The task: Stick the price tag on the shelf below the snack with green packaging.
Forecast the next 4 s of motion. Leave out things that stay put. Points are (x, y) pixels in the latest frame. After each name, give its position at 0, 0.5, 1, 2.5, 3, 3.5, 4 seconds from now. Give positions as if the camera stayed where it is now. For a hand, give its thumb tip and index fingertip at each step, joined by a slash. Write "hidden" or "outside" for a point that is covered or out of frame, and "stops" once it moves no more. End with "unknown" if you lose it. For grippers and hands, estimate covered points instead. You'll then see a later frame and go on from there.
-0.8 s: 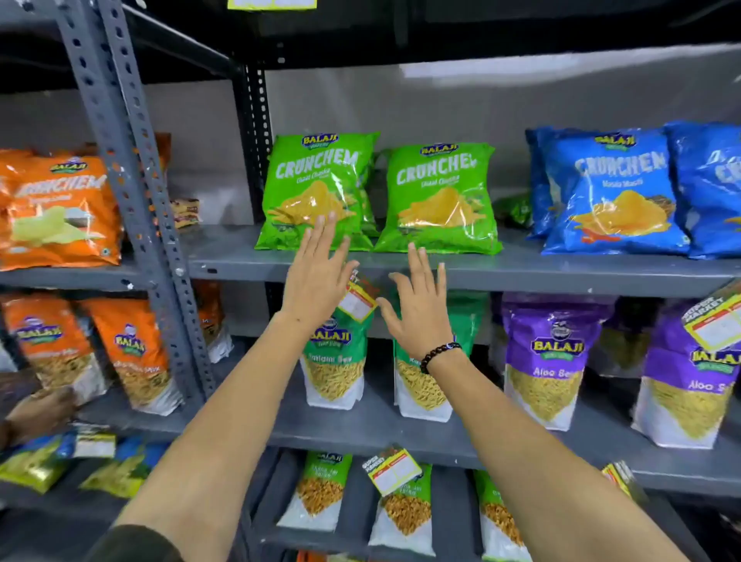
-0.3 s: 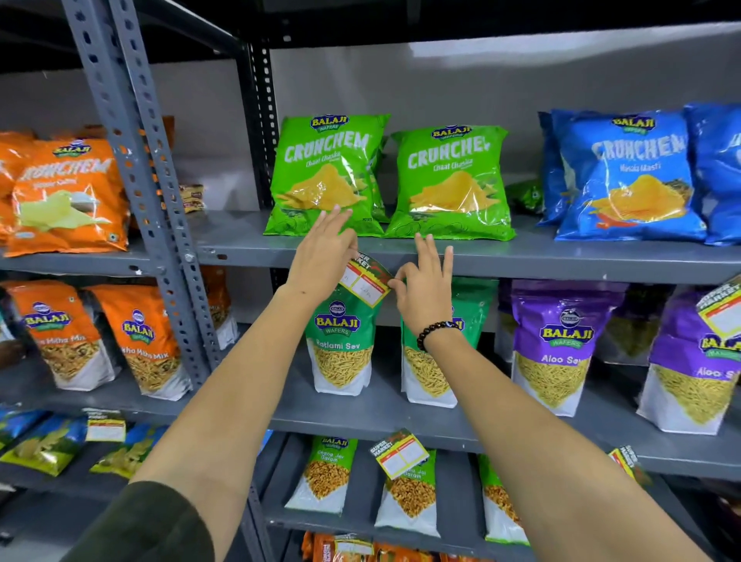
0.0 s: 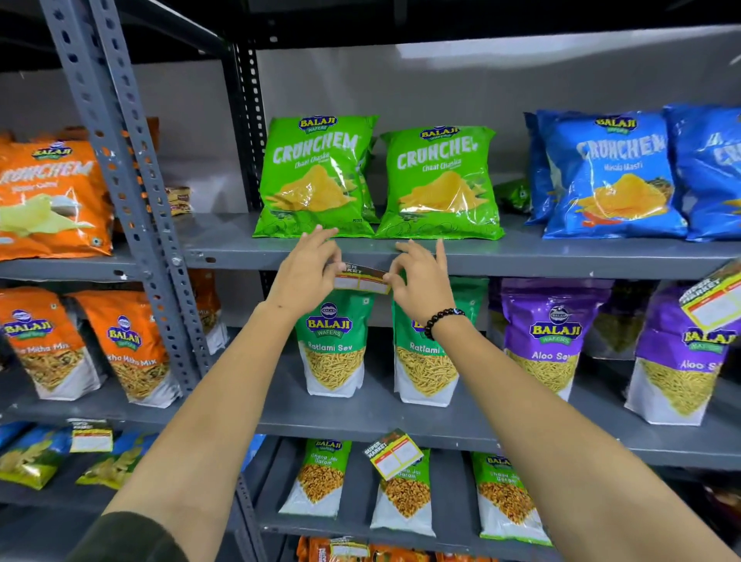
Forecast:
yellow and white price tag: (394, 453) (394, 453) (394, 453) (379, 450) (371, 442) (371, 447) hidden
left hand: (339, 264)/(333, 268) (352, 253)/(348, 257) (371, 253)/(345, 243) (352, 450)/(352, 456) (350, 432)/(345, 434) (368, 433)/(349, 420) (394, 441)/(378, 405)
right hand: (390, 271)/(392, 278) (404, 255)/(405, 264) (381, 251)/(406, 240) (399, 443)/(402, 443) (393, 438)/(395, 442) (379, 435)/(396, 425) (430, 431)/(438, 407)

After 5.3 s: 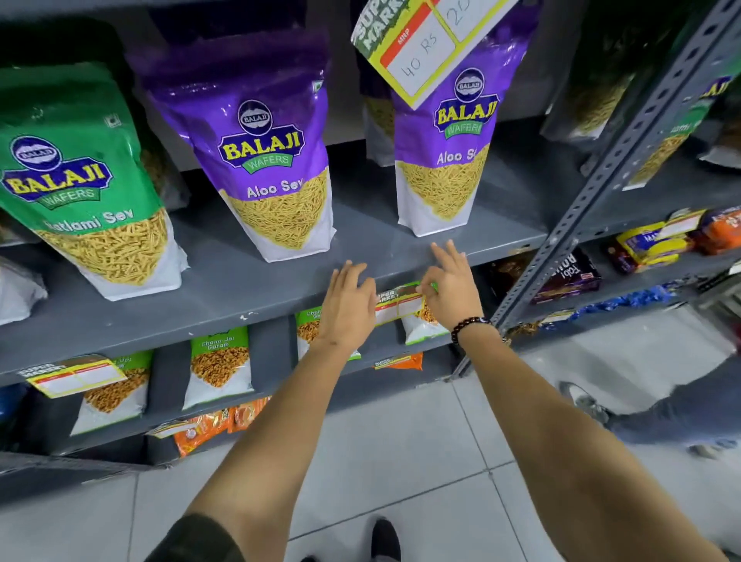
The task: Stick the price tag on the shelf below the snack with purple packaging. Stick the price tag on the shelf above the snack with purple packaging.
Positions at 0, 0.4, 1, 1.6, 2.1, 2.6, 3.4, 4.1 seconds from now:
yellow and white price tag: (431, 35) (431, 35) (431, 35) (431, 35) (431, 35) (429, 37) (428, 16) (426, 16)
left hand: (362, 294)/(364, 297) (366, 293)/(367, 291) (386, 278)/(365, 262) (386, 260)/(349, 212) (371, 62)/(337, 16) outside/(347, 13) outside outside
right hand: (428, 286)/(427, 291) (424, 273)/(426, 276) (400, 274)/(419, 252) (436, 227)/(459, 184) outside outside outside outside

